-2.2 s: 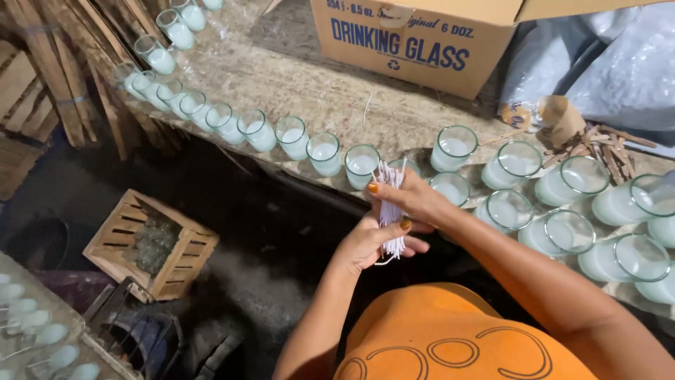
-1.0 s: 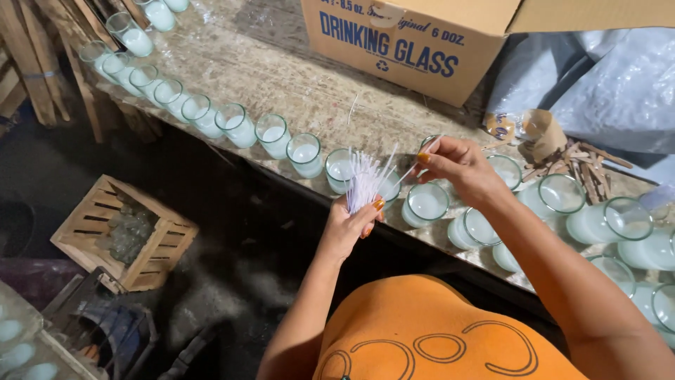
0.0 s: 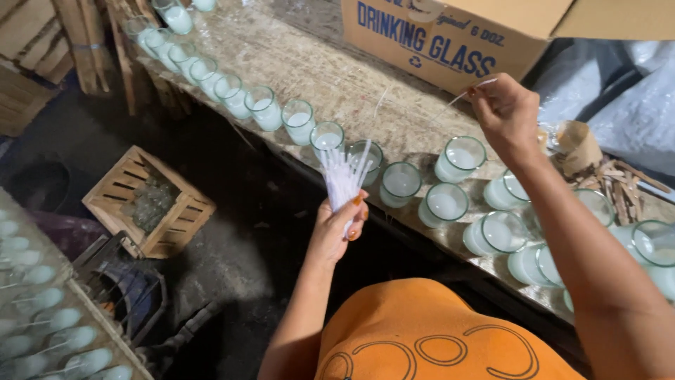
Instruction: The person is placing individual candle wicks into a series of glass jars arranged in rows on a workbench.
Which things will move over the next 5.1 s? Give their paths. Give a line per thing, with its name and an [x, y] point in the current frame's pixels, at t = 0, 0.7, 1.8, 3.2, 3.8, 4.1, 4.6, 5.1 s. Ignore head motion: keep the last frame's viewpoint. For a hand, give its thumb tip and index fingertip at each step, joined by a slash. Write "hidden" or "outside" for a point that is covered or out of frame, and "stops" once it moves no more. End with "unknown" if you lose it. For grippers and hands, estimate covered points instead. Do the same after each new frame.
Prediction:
bundle of white wicks: [342, 185] [345, 185] [356, 198] [393, 153] [392, 166] [381, 177] [391, 187] [396, 182]
white candle wick: [464, 95] hidden [443, 132] stops
white candle wick: hidden [381, 177] [474, 147] [463, 141] [477, 144] [475, 143] [472, 145] [468, 150]
left hand: [360, 198]/[365, 196] [364, 202]/[365, 205] [374, 209]/[375, 213] [418, 153]/[411, 179] [412, 175]/[406, 184] [400, 184]/[395, 192] [377, 180]/[409, 190] [412, 199]/[417, 193]
right hand: [469, 91]/[472, 92] [393, 161]/[394, 155] [471, 145]/[474, 145] [509, 149]/[504, 126] [473, 145]/[474, 141] [470, 147]/[476, 146] [468, 147]/[473, 147] [472, 151]/[474, 129]

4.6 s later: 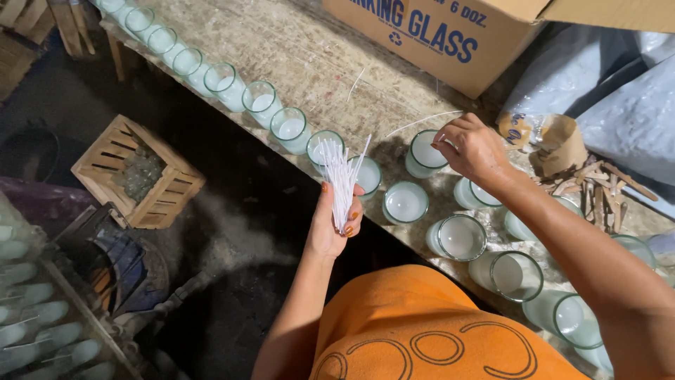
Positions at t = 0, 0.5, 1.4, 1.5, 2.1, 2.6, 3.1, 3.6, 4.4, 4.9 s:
bundle of white wicks: [341, 188] [348, 182] [359, 202] [351, 210] [351, 234] [356, 240] [383, 232] [421, 240] [445, 256] [452, 256]
white candle wick: hidden hidden [486, 176] [499, 185] [518, 181] [512, 175] [498, 183] stops
white candle wick: hidden hidden hidden hidden hidden hidden hidden [465, 235] [567, 212] [557, 209]
left hand: [324, 181]/[361, 191] [363, 202]/[371, 194] [374, 224]/[370, 234] [364, 230]/[361, 241] [370, 247]/[370, 255] [376, 253]/[375, 263] [403, 255]/[401, 250] [443, 262]/[439, 282] [469, 270]/[464, 289] [472, 280]/[469, 277]
right hand: [435, 144]/[442, 144] [437, 149]/[441, 125] [470, 187]/[476, 182] [493, 183]/[504, 175] [516, 186]/[520, 179] [506, 183]/[509, 176] [528, 184]/[547, 165] [470, 242]/[472, 235] [569, 222]/[573, 218] [554, 219]/[562, 215]

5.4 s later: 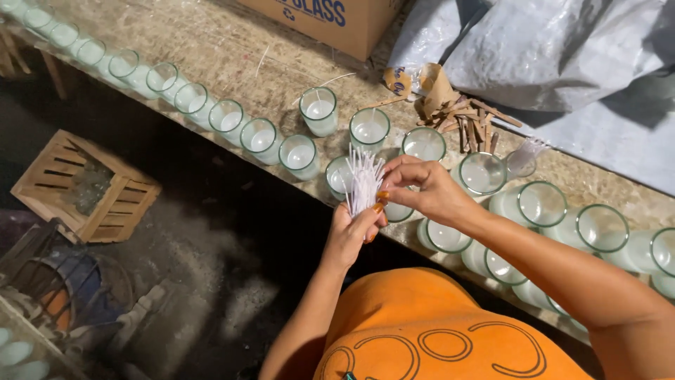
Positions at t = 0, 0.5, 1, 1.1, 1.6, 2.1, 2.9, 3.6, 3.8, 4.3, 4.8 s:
bundle of white wicks: [363, 185] [349, 196] [292, 211] [290, 213] [331, 224] [358, 226] [399, 216] [424, 207] [405, 202] [413, 210] [433, 219]
white candle wick: [382, 182] [391, 190] [495, 168] [498, 170] [494, 169] [483, 171] stops
white candle wick: hidden hidden hidden hidden hidden hidden hidden [523, 207] [584, 202] [559, 201] [538, 198]
left hand: [381, 205]/[386, 222] [364, 218]/[362, 236] [308, 230]/[311, 230] [308, 228]/[311, 235] [350, 239]/[352, 240] [376, 245]/[378, 243] [420, 235]/[421, 255] [437, 232]/[441, 234] [418, 225]/[424, 225] [430, 231]/[432, 229] [450, 244]/[451, 237]
right hand: [385, 195]/[385, 191] [390, 192]/[387, 188] [498, 171]/[503, 165] [503, 169]/[506, 167] [491, 173]/[496, 171] [489, 182]/[486, 171] [435, 215]/[436, 211] [547, 200]/[545, 198] [586, 208]/[588, 202] [558, 207]/[562, 206] [536, 204]/[539, 201]

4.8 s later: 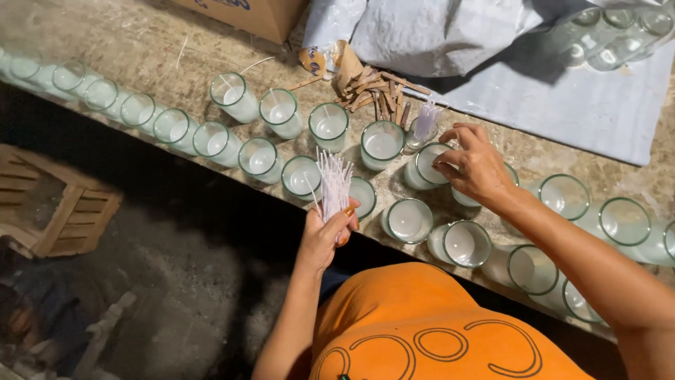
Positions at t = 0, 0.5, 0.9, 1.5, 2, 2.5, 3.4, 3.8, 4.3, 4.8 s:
bundle of white wicks: [334, 188] [359, 204] [322, 219] [360, 217] [356, 219] [362, 224] [366, 222] [364, 220] [379, 217] [405, 219]
white candle wick: hidden [378, 204] [364, 224] [418, 227] [515, 183] [502, 179] [494, 175] stops
left hand: [350, 210]/[355, 203] [378, 226]/[382, 237] [345, 240]/[347, 245] [380, 233]/[384, 259] [381, 232]/[383, 246] [386, 233]/[388, 250] [389, 237]/[389, 242] [385, 234]/[386, 238] [398, 240]/[403, 236] [429, 245]/[426, 242]
right hand: [439, 165]/[441, 162] [380, 215]/[375, 208] [370, 224]/[373, 222] [411, 234]/[415, 228] [524, 182]/[528, 179] [503, 183]/[507, 179] [499, 177]/[504, 178] [492, 173]/[495, 175] [494, 184]/[497, 175] [440, 223]/[441, 220]

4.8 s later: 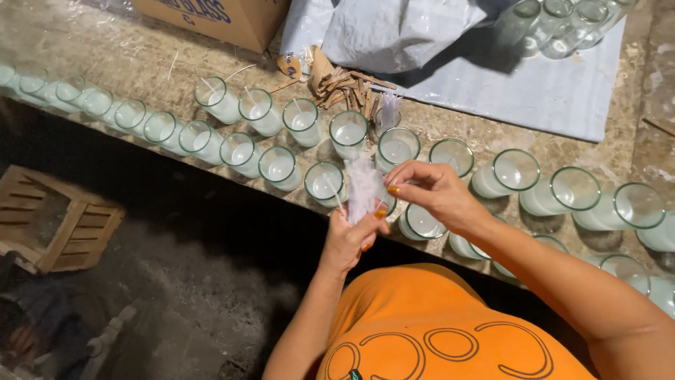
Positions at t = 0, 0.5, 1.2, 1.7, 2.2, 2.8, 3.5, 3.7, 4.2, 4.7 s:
bundle of white wicks: [362, 190] [378, 184] [365, 194] [390, 191] [422, 199] [390, 214] [417, 220] [424, 229] [440, 240] [511, 229]
white candle wick: [390, 182] [485, 162] [524, 166] [514, 167] stops
white candle wick: hidden hidden hidden hidden [440, 190] [440, 212] [615, 192] [597, 188] [566, 184] [571, 184]
left hand: [383, 212]/[383, 211] [397, 201]/[398, 223] [387, 208]/[387, 216] [406, 213]/[409, 209] [445, 216]/[450, 233] [412, 231]/[411, 246] [442, 232]/[439, 241] [449, 241]/[445, 249] [465, 257]/[462, 253] [534, 248]/[537, 251]
right hand: [392, 190]/[392, 188] [480, 167]/[480, 165] [522, 169]/[526, 167] [515, 175]/[517, 163] [436, 202]/[437, 196] [439, 212]/[434, 210] [609, 193]/[612, 190] [594, 191]/[595, 188] [565, 190]/[567, 186] [589, 234]/[591, 226]

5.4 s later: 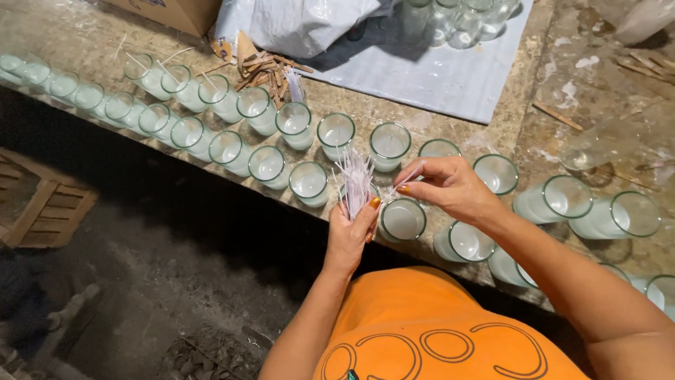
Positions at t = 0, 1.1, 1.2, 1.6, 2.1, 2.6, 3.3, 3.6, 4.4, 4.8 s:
bundle of white wicks: [355, 187] [331, 202] [330, 202] [345, 198] [408, 194] [392, 193] [369, 185] [366, 185] [428, 194] [418, 192]
white candle wick: [402, 183] [506, 171] [504, 171] [500, 171] [500, 171] [500, 171] [500, 171] [500, 171] [500, 171] hidden
white candle wick: hidden hidden hidden hidden [440, 188] [447, 190] [598, 192] [582, 196] [586, 193] [589, 190]
left hand: [378, 200]/[374, 214] [354, 211]/[352, 220] [354, 211]/[354, 217] [367, 212]/[368, 214] [422, 216]/[430, 216] [415, 206]/[418, 211] [390, 200]/[391, 207] [385, 200]/[387, 203] [443, 218]/[444, 216] [435, 209]/[438, 213]
right hand: [400, 188]/[397, 180] [498, 174]/[503, 174] [496, 174]/[500, 173] [490, 181]/[492, 177] [442, 196]/[436, 190] [442, 194]/[439, 191] [597, 194]/[599, 191] [578, 198]/[578, 197] [525, 188]/[519, 189] [481, 177]/[481, 177]

